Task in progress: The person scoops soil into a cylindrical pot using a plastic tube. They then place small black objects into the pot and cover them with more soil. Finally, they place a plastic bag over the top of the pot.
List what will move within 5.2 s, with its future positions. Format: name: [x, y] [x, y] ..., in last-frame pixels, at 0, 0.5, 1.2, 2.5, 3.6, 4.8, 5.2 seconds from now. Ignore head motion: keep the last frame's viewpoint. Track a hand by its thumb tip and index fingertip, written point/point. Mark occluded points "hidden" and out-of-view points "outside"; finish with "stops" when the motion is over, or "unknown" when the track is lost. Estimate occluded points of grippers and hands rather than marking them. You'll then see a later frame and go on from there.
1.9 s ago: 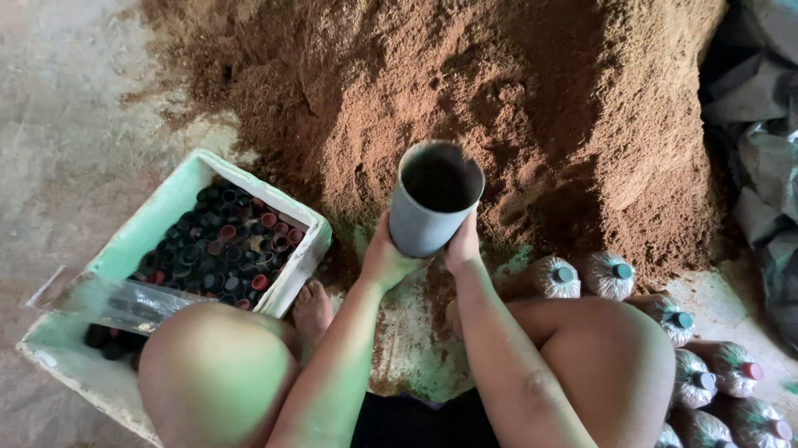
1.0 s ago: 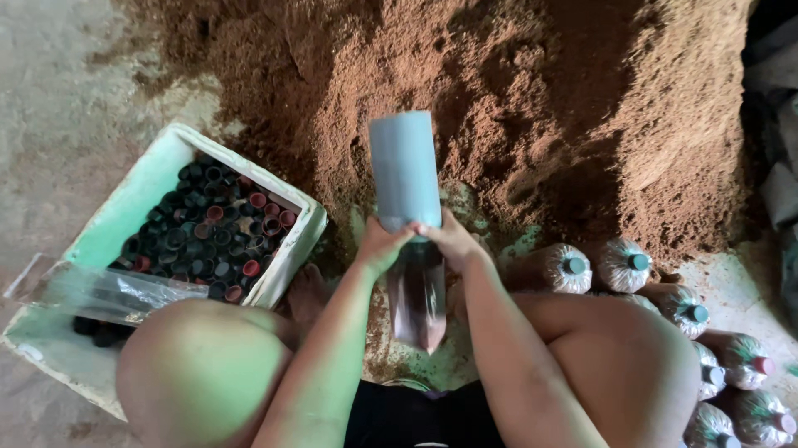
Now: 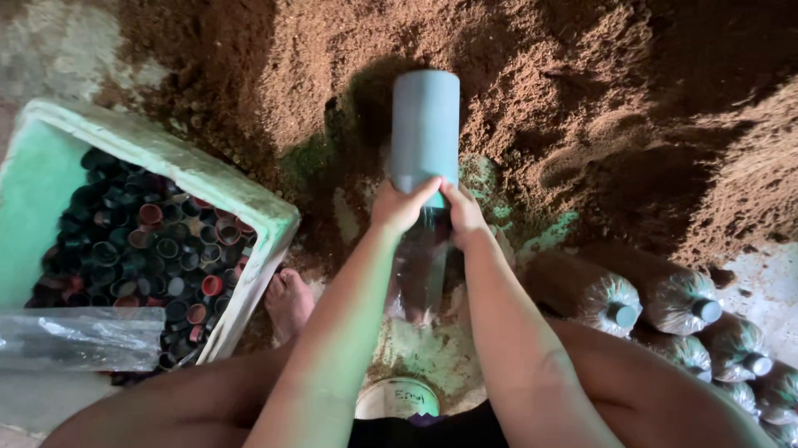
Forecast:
gray plastic tube: [425, 132] [422, 120] [433, 91] [475, 272] [434, 232] [454, 143] [459, 122]
clear plastic bag of soil: [420, 264] [413, 254] [415, 240] [426, 361] [405, 359] [428, 276] [424, 262]
left hand: [446, 179]/[405, 182] [438, 170]/[404, 168] [446, 161]/[407, 149] [462, 389]/[402, 285] [450, 318]/[404, 269] [467, 198]/[419, 188] [466, 192]/[416, 173]
right hand: [435, 178]/[435, 178] [427, 166]/[433, 164] [432, 153]/[442, 133] [541, 269]/[489, 233] [433, 268]/[443, 257] [450, 178]/[452, 185] [458, 165]/[455, 172]

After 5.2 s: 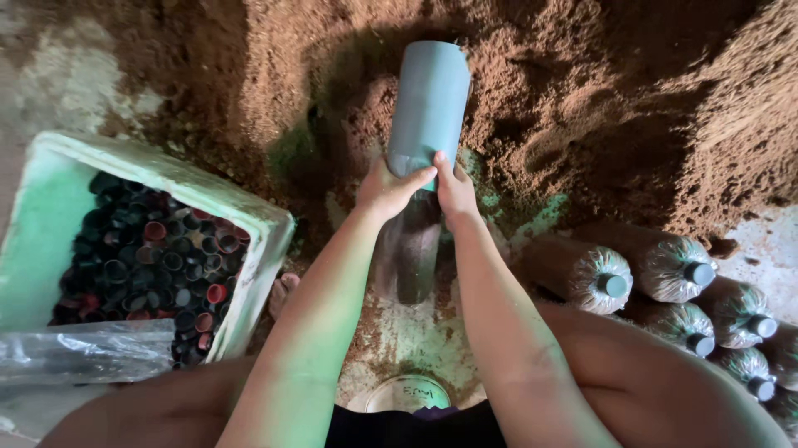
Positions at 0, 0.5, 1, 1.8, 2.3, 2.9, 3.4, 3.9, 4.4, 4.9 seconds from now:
gray plastic tube: [429, 108] [430, 146] [425, 233] [418, 267] [396, 250] [419, 243] [390, 239] [357, 244] [328, 204] [320, 171]
clear plastic bag of soil: [410, 246] [403, 287] [402, 343] hidden hidden hidden [409, 338] [404, 358] [381, 319] [374, 287]
left hand: [437, 170]/[394, 161] [447, 255]/[387, 186] [437, 352]/[378, 262] [424, 386]/[342, 289] [407, 330]/[349, 256] [417, 337]/[366, 275] [416, 345]/[348, 280] [383, 293]/[359, 284] [351, 246]/[340, 255] [346, 210]/[331, 224]
right hand: [434, 150]/[435, 160] [479, 180]/[441, 170] [483, 250]/[453, 229] [498, 266]/[451, 234] [458, 266]/[414, 245] [448, 243]/[463, 235] [463, 244]/[437, 232] [372, 277]/[392, 269] [349, 239]/[376, 242] [332, 200]/[355, 208]

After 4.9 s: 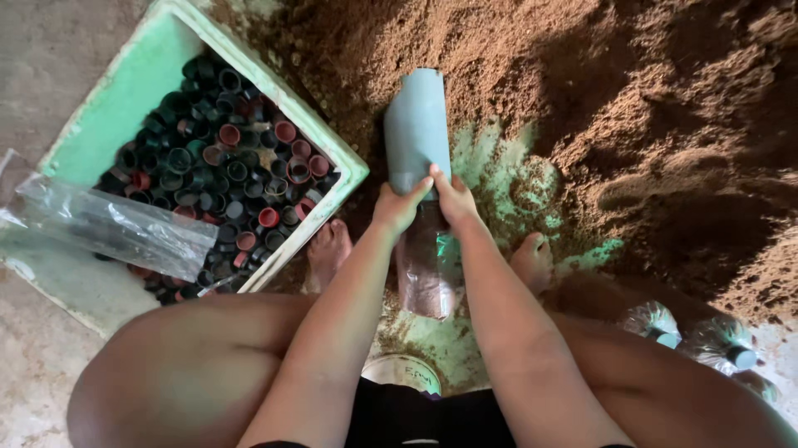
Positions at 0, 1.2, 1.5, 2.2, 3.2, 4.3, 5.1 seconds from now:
gray plastic tube: [418, 132] [504, 242] [499, 235] [493, 214] [500, 227] [491, 197] [577, 275]
clear plastic bag of soil: [428, 261] hidden hidden hidden hidden [446, 273] [453, 246]
left hand: [432, 179]/[400, 186] [467, 308]/[436, 216] [472, 323]/[440, 232] [470, 307]/[435, 217] [464, 299]/[445, 213] [459, 268]/[422, 180] [473, 264]/[441, 182]
right hand: [426, 164]/[433, 179] [555, 249]/[518, 224] [544, 244]/[520, 225] [529, 227]/[512, 217] [536, 225]/[508, 213] [474, 262]/[548, 195] [525, 297]/[675, 307]

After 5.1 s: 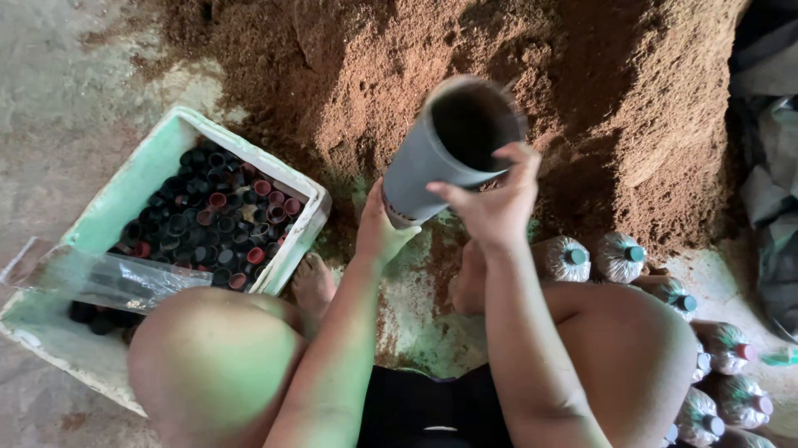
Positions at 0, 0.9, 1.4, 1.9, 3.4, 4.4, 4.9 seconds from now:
gray plastic tube: [451, 149] [456, 175] stops
clear plastic bag of soil: [401, 218] [406, 201] [404, 199] [404, 184] [398, 275] [400, 214] [401, 206]
left hand: [419, 226]/[381, 175] [407, 237]/[378, 192] [394, 233]/[373, 175] [396, 223]/[386, 172] [403, 201]/[386, 218] [384, 204]/[375, 196] [368, 184]/[370, 186]
right hand: [437, 185]/[506, 153] [456, 211]/[470, 183] [392, 236]/[430, 176] [395, 229]/[423, 169] [388, 216]/[402, 218] [407, 203]/[419, 206] [435, 193]/[430, 208]

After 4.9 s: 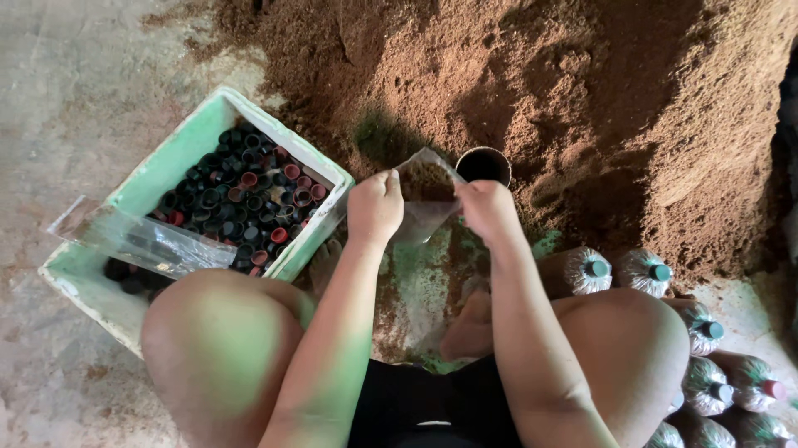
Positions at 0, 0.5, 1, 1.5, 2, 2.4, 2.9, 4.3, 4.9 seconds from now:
clear plastic bag of soil: [425, 199] [414, 203] [416, 198] [422, 182] [417, 200] [417, 186] [404, 188] [403, 195] [408, 191]
left hand: [396, 174]/[397, 177] [404, 200]/[375, 182] [391, 180]/[397, 197] [395, 179]/[398, 189] [397, 186]/[390, 178] [392, 169]/[389, 188] [406, 192]/[376, 181] [389, 199]/[381, 181] [376, 183]/[381, 179]
right hand: [460, 190]/[454, 204] [428, 200]/[440, 228] [436, 201]/[439, 221] [453, 172]/[460, 192] [405, 215]/[429, 229] [448, 183]/[447, 193] [416, 204]/[430, 233] [398, 203]/[425, 213] [435, 196]/[438, 210]

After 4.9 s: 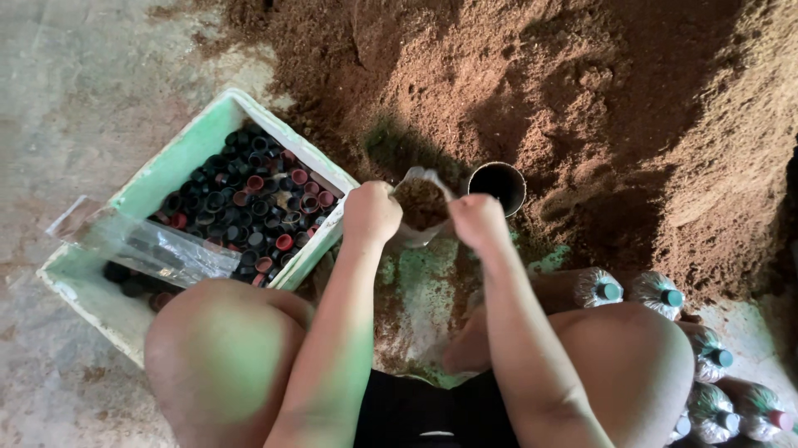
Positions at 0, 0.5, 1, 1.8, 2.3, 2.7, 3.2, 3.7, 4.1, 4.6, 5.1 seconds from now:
clear plastic bag of soil: [420, 207] [406, 210] [412, 213] [415, 225] [417, 222] [420, 230] [425, 232] [420, 241] [431, 231] [437, 235] [437, 232]
left hand: [388, 198]/[393, 193] [401, 207]/[373, 186] [390, 189]/[391, 188] [418, 240]/[411, 203] [400, 233]/[406, 225] [423, 209]/[419, 203] [394, 211]/[395, 214] [386, 223]/[387, 217] [445, 276]/[427, 196] [425, 248]/[429, 211] [429, 238]/[425, 226]
right hand: [448, 213]/[449, 227] [436, 213]/[450, 220] [416, 240]/[425, 234] [424, 249]/[429, 214] [428, 256]/[423, 234] [431, 256]/[429, 254] [464, 234]/[462, 235] [443, 250]/[449, 249] [452, 237]/[451, 233] [456, 235]/[455, 230] [464, 238]/[463, 237]

